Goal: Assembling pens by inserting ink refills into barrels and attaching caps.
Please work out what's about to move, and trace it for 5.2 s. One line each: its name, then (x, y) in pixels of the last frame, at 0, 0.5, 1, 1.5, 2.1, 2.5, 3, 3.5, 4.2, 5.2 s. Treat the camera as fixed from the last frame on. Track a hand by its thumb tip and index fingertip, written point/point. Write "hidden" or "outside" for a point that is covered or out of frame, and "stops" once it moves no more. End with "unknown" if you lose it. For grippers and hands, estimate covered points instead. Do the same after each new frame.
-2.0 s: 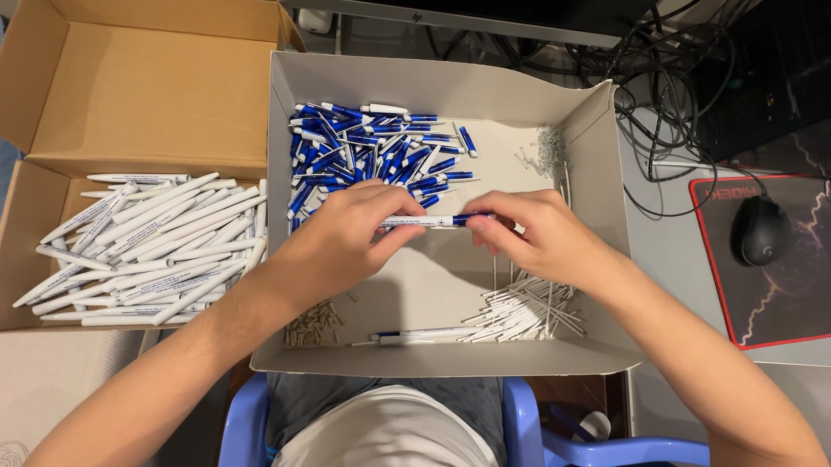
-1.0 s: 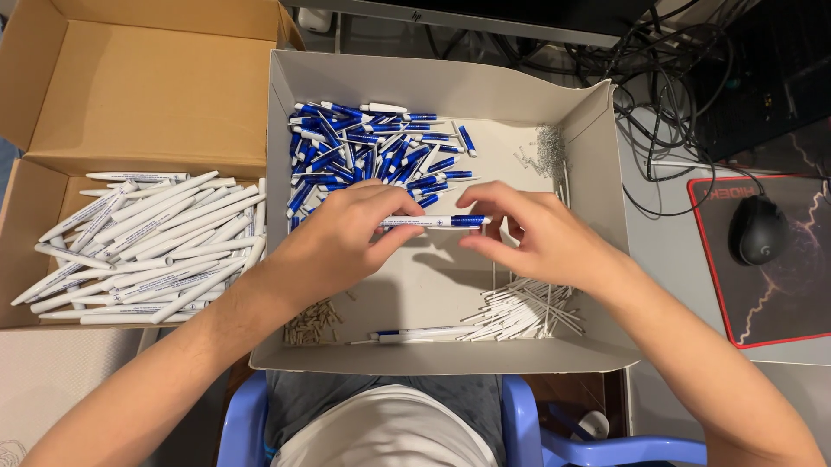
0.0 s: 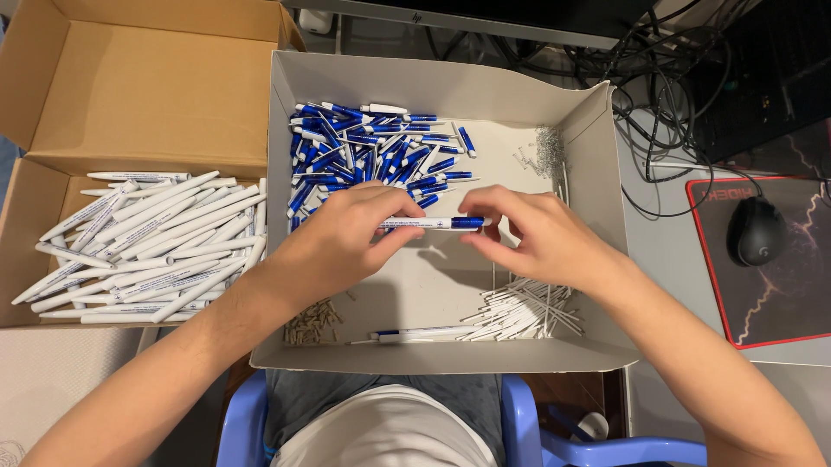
white pen with blue cap: (418, 223) (418, 223) (418, 226) (419, 225) (418, 225) (418, 225) (420, 230) (447, 246) (435, 254) (372, 304)
left hand: (418, 225)/(417, 218) (417, 226)/(417, 220) (418, 228)/(416, 224) (419, 227)/(415, 223) (418, 228)/(415, 224) (416, 229)/(415, 225) (418, 230)/(414, 232) (448, 240)/(458, 262) (339, 262)/(334, 255) (326, 335)/(341, 346)
right hand: (472, 232)/(458, 208) (474, 234)/(462, 213) (474, 230)/(462, 213) (473, 228)/(461, 215) (473, 227)/(460, 208) (471, 229)/(458, 212) (472, 229)/(465, 230) (484, 212)/(467, 155) (474, 263)/(471, 245) (372, 328)/(371, 311)

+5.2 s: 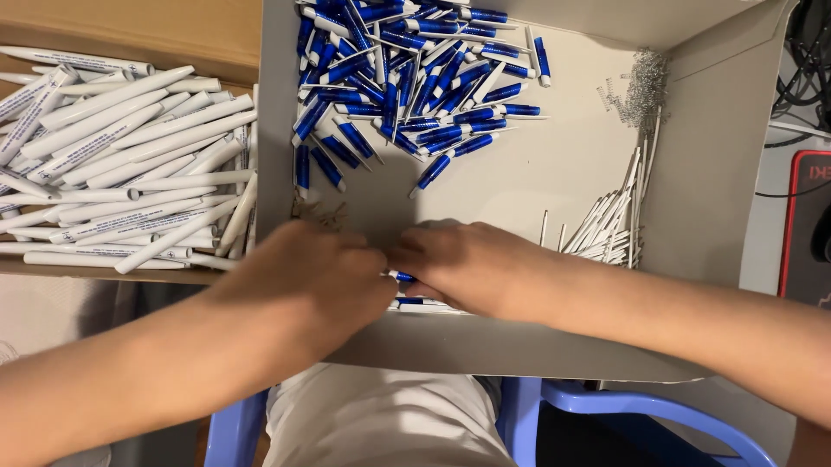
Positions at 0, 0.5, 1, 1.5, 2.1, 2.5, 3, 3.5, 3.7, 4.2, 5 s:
white pen with blue cap: (408, 278) (460, 293) (452, 286) (454, 283) (458, 297) stops
thin white ink refill: hidden hidden hidden hidden (498, 152) (525, 164) (538, 154) (551, 143) (558, 139) (528, 142) (524, 158)
small metal spring: hidden hidden hidden hidden hidden hidden hidden hidden (582, 127) (557, 134) (541, 147)
left hand: (342, 297)/(360, 312) (369, 284)/(364, 311) (374, 278)/(371, 305) (375, 279)/(360, 299) (425, 159)/(429, 142) (498, 97)/(509, 101) (493, 86)/(506, 62) (496, 102)/(536, 79) (496, 141)/(511, 131) (484, 142)/(487, 146) (498, 148)/(511, 156)
right hand: (398, 294)/(396, 271) (469, 269)/(465, 250) (473, 311)/(463, 277) (473, 300)/(465, 278) (506, 259)/(486, 250) (624, 96)/(616, 107) (634, 93)/(618, 105) (662, 61)/(673, 59) (593, 120)/(596, 118) (574, 136)/(573, 133) (561, 147)/(555, 150)

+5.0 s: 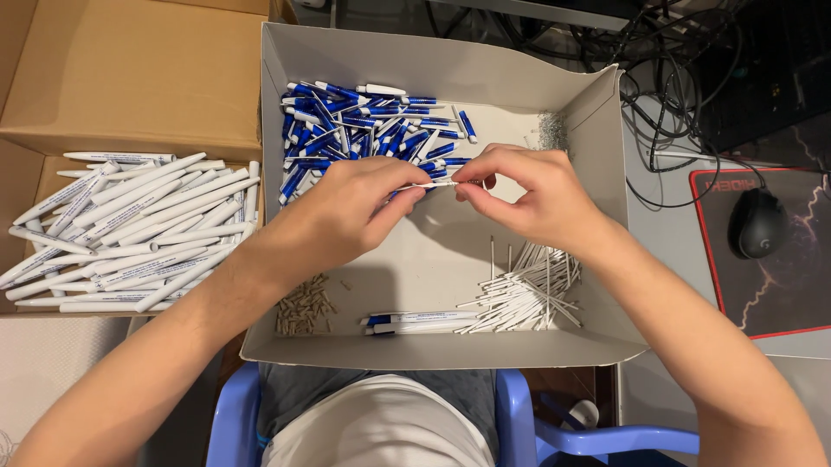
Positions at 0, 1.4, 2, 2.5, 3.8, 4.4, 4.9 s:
thin white ink refill: (423, 185) (429, 185) (444, 222) (444, 233) stops
left hand: (417, 186)/(429, 191) (421, 188)/(432, 201) (359, 202)/(351, 209) (310, 216)/(309, 229) (386, 161)/(401, 152) (389, 161)/(391, 169) (396, 169)/(399, 171)
right hand: (465, 182)/(457, 183) (456, 188)/(441, 181) (463, 206)/(451, 204) (467, 231)/(464, 226) (373, 288)/(374, 278) (368, 270)/(365, 262) (485, 207)/(475, 204)

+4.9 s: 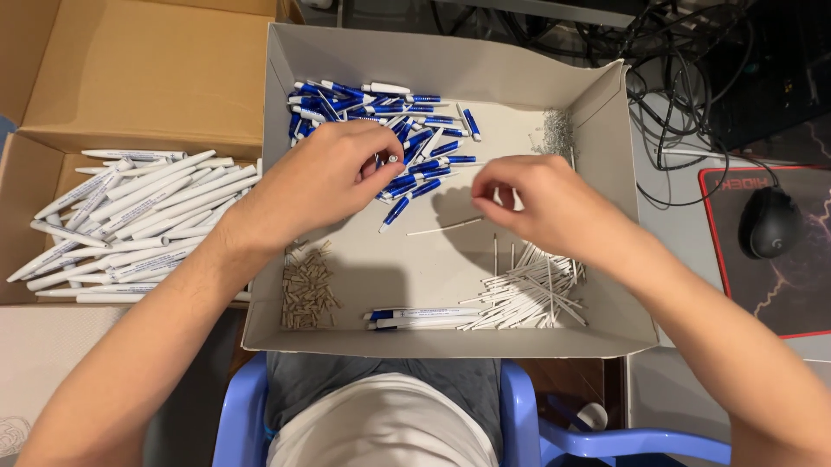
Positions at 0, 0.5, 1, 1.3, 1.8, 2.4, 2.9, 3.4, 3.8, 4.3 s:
blue pen cap with white clip: (388, 160) (385, 157) (395, 163) (400, 163) (409, 170) (418, 185) (425, 186) stops
small beige plastic pen insert: hidden (477, 186) (476, 180) (477, 181) (473, 179) (470, 178) (453, 180) (445, 185) (444, 182) hidden
left hand: (396, 163)/(399, 166) (390, 164)/(397, 159) (387, 160)/(411, 156) (381, 163)/(409, 161) (397, 176)/(420, 163) (411, 202)/(419, 184) (416, 207)/(422, 185) (421, 206)/(430, 182) stops
right hand: (485, 202)/(475, 199) (489, 186)/(477, 186) (489, 181)/(472, 179) (489, 184)/(472, 180) (483, 182)/(472, 178) (481, 177)/(466, 172) (459, 188)/(451, 172) (450, 197)/(449, 185) (454, 193)/(448, 182) (452, 188)/(443, 184)

